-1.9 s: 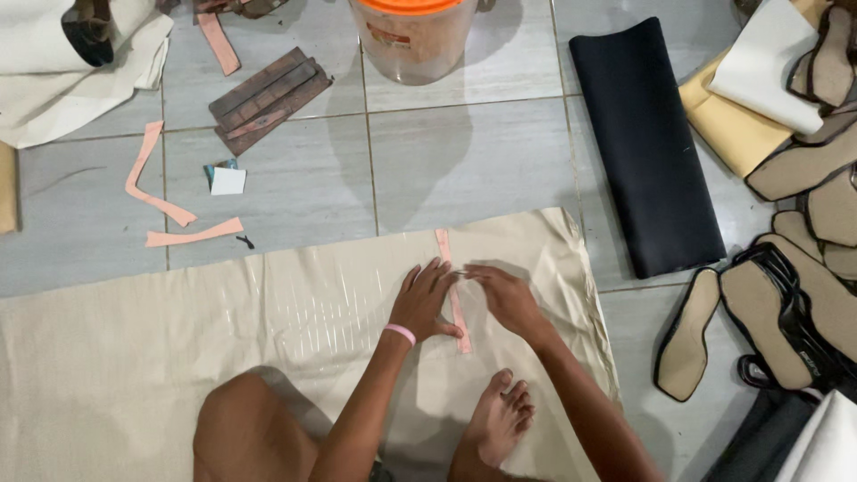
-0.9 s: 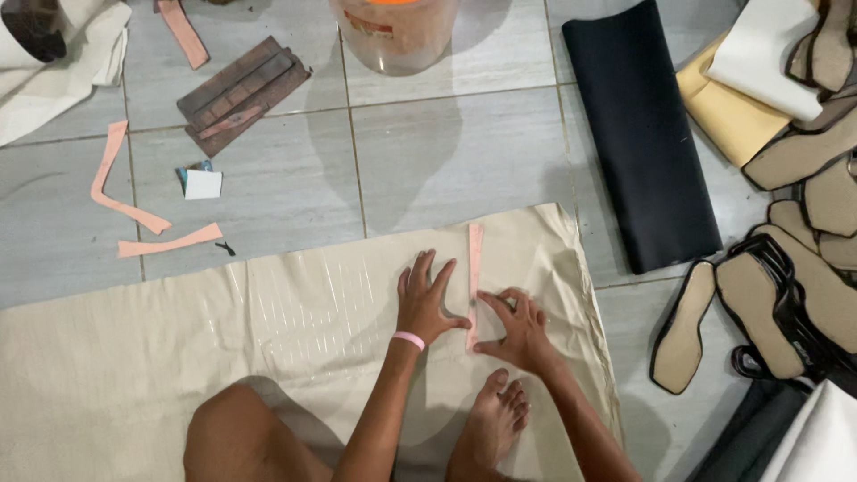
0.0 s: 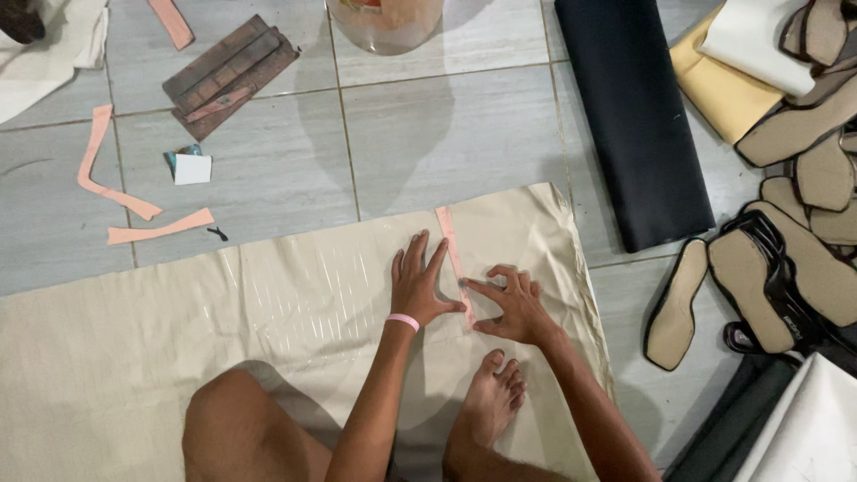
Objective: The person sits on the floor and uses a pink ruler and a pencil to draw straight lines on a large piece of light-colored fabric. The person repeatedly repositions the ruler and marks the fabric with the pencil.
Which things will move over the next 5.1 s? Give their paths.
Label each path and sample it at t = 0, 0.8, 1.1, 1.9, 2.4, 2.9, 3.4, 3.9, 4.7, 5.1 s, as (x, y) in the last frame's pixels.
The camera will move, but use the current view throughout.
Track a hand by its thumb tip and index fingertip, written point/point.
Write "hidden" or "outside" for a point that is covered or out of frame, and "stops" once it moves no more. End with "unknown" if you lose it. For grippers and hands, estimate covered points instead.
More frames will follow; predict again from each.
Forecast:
straight pink ruler strip: (457, 269) (455, 260) (460, 261) (465, 274) (464, 270) (465, 270) (474, 271) (478, 259) stops
thin pencil: hidden hidden hidden (477, 234) (489, 334) (478, 286) (518, 282) hidden hidden hidden
left hand: (464, 311)/(443, 240) (492, 301)/(484, 277) (495, 306)/(487, 287) (475, 321)/(461, 256) (477, 317)/(461, 254) (476, 319)/(459, 251) (485, 317)/(469, 251) (485, 306)/(463, 235) (482, 305)/(465, 233) (486, 311)/(461, 234)
right hand: (477, 334)/(467, 287) (476, 286)/(463, 271) (476, 314)/(465, 316) (483, 245)/(474, 232) (509, 350)/(496, 338) (498, 298)/(486, 291) (520, 279)/(516, 277) (496, 326)/(492, 279) (493, 325)/(489, 279) (492, 328)/(485, 281)

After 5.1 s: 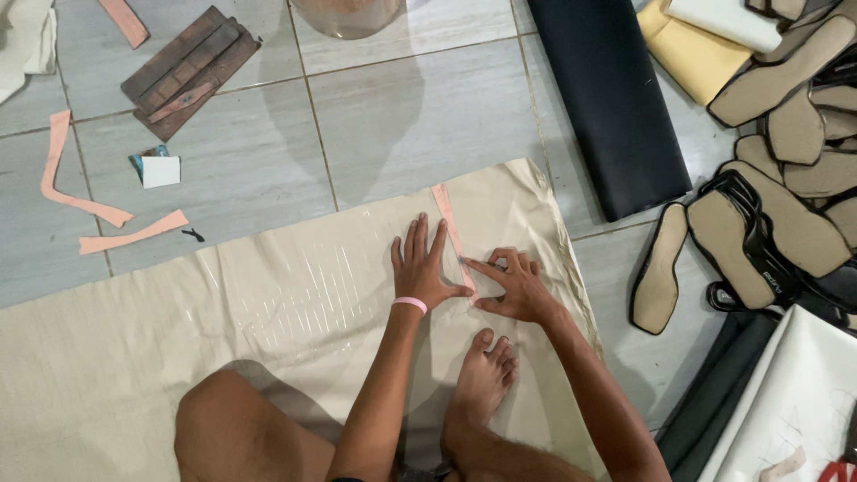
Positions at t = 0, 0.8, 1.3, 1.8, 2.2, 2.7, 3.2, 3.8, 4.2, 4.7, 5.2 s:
straight pink ruler strip: (457, 245) (457, 247) (463, 252) (463, 248) (464, 249) (462, 248) (464, 248) (479, 243) (478, 238) (478, 240) (471, 235)
thin pencil: hidden hidden hidden (459, 188) (495, 303) (493, 289) (479, 265) hidden hidden hidden hidden
left hand: (472, 297)/(442, 221) (508, 280)/(492, 267) (503, 274)/(483, 277) (478, 271)/(471, 239) (480, 295)/(461, 238) (479, 297)/(457, 243) (478, 297)/(459, 244) (484, 288)/(463, 223) (487, 283)/(467, 220) (488, 288)/(465, 222) (491, 273)/(482, 236)
right hand: (480, 313)/(469, 267) (476, 291)/(455, 294) (479, 293)/(463, 294) (478, 193)/(460, 187) (506, 318)/(492, 304) (523, 303)/(501, 293) (500, 273)/(489, 270) (495, 306)/(490, 258) (498, 303)/(489, 256) (497, 304)/(488, 258) (492, 286)/(491, 241)

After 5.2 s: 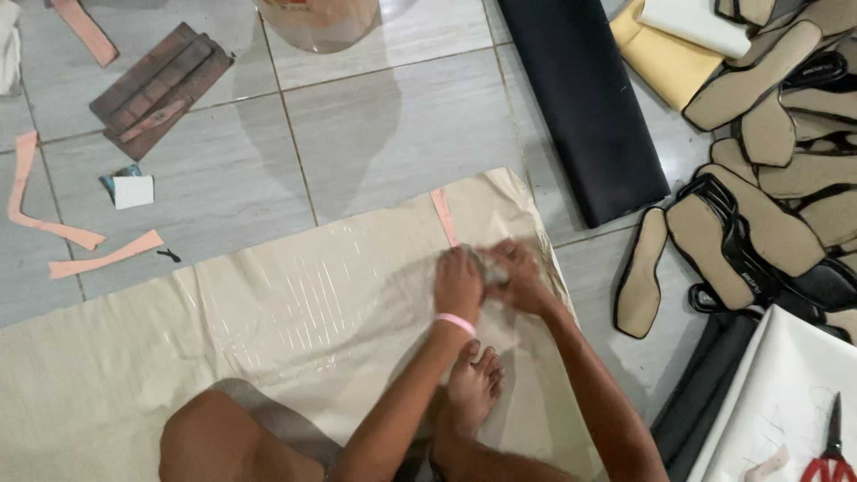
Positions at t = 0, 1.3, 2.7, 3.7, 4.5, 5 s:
straight pink ruler strip: (455, 248) (466, 251) (465, 253) (460, 249) (465, 253) (470, 257)
thin pencil: hidden (462, 193) (462, 208) hidden hidden (486, 273)
left hand: (476, 285)/(466, 249) (484, 270)/(468, 247) (479, 301)/(463, 238) (476, 299)/(446, 217) (480, 303)/(454, 230) (483, 308)/(455, 224)
right hand: (476, 299)/(475, 254) (483, 198)/(462, 192) (475, 206)/(464, 207) (504, 310)/(486, 299) (521, 300)/(503, 294) (509, 275)/(493, 274)

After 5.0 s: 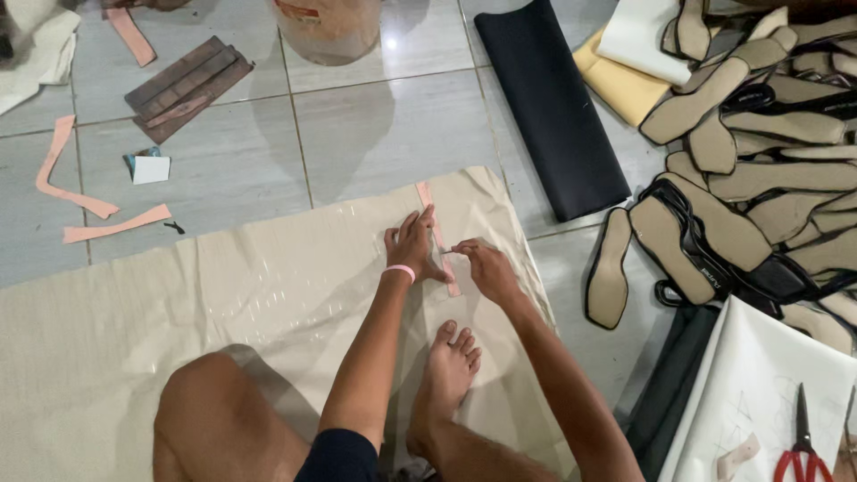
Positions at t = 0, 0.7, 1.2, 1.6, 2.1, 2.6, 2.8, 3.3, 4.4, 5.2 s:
straight pink ruler strip: (439, 240) (377, 281) (438, 284) (452, 292) (465, 251) (460, 245) stops
thin pencil: (451, 250) hidden hidden hidden hidden hidden hidden hidden hidden (459, 198)
left hand: (450, 287)/(427, 210) (378, 298)/(363, 301) (494, 309)/(496, 299) (476, 318)/(455, 292) (459, 267)/(440, 240) (467, 289)/(450, 231) (467, 290)/(452, 230) (465, 287)/(449, 226) (484, 288)/(480, 255) (466, 289)/(453, 230)
right hand: (471, 253)/(457, 252) (561, 429)/(562, 417) (566, 431)/(565, 427) (565, 410)/(565, 404) (484, 309)/(479, 266) (475, 301)/(470, 256) (476, 299)/(469, 255) (472, 295)/(466, 251) (463, 280)/(456, 284) (473, 203)/(463, 203)

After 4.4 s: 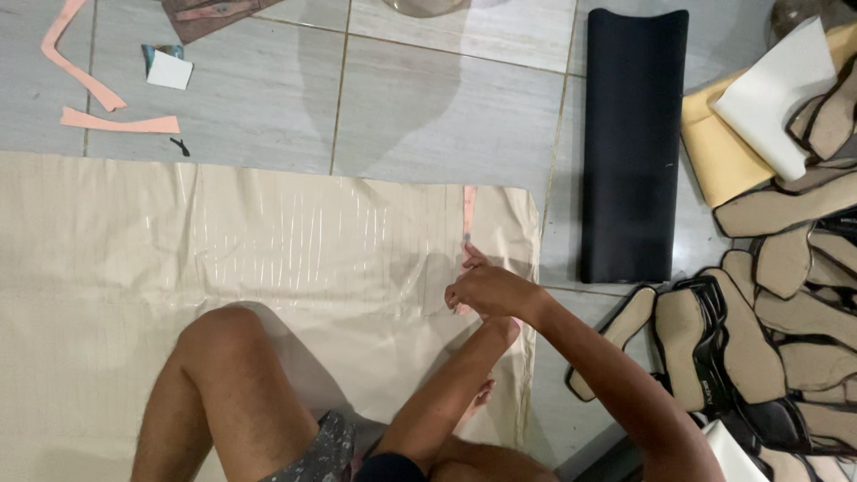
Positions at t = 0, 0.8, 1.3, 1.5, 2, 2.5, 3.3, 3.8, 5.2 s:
straight pink ruler strip: (466, 249) (472, 255) (472, 253) (472, 253) (475, 255) (493, 251) (486, 255) (484, 250) (489, 263)
thin pencil: hidden (492, 207) (476, 322) (488, 309) (489, 243) hidden hidden hidden (512, 208)
left hand: (480, 305)/(489, 269) (461, 307)/(472, 239) (464, 307)/(467, 242) (465, 307)/(466, 244) (467, 310)/(473, 231) (480, 297)/(484, 224) (479, 303)/(485, 230) (482, 287)/(484, 240) (478, 314)/(482, 251)
right hand: (462, 304)/(453, 304) (505, 220)/(494, 214) (491, 339)/(481, 330) (509, 322)/(495, 312) (505, 258)/(496, 249) (486, 313)/(499, 266) (482, 319)/(491, 273) (486, 305)/(502, 259) (527, 224)/(515, 217)

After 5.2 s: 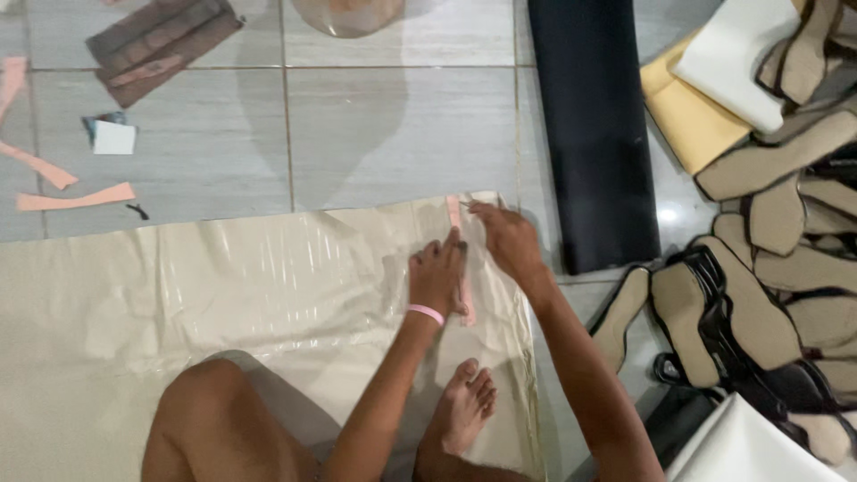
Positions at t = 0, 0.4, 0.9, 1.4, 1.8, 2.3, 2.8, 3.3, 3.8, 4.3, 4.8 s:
thin pencil: (471, 204) (477, 331) (490, 291) (470, 248) (488, 247) hidden hidden hidden hidden hidden hidden
left hand: (459, 312)/(453, 250) (465, 317)/(454, 257) (466, 316)/(454, 256) (462, 317)/(449, 253) (468, 319)/(456, 245) (466, 280)/(443, 223) (474, 294)/(463, 223) (474, 297)/(468, 227) (473, 303)/(463, 226) (503, 301)/(496, 285) (514, 308)/(505, 293)
right hand: (489, 217)/(476, 212) (495, 350)/(483, 340) (505, 301)/(491, 293) (486, 258)/(478, 252) (509, 255)/(503, 249) (488, 314)/(489, 265) (483, 319)/(485, 273) (484, 326)/(483, 275) (481, 323)/(482, 272) (482, 299)/(469, 292) (476, 305)/(472, 311)

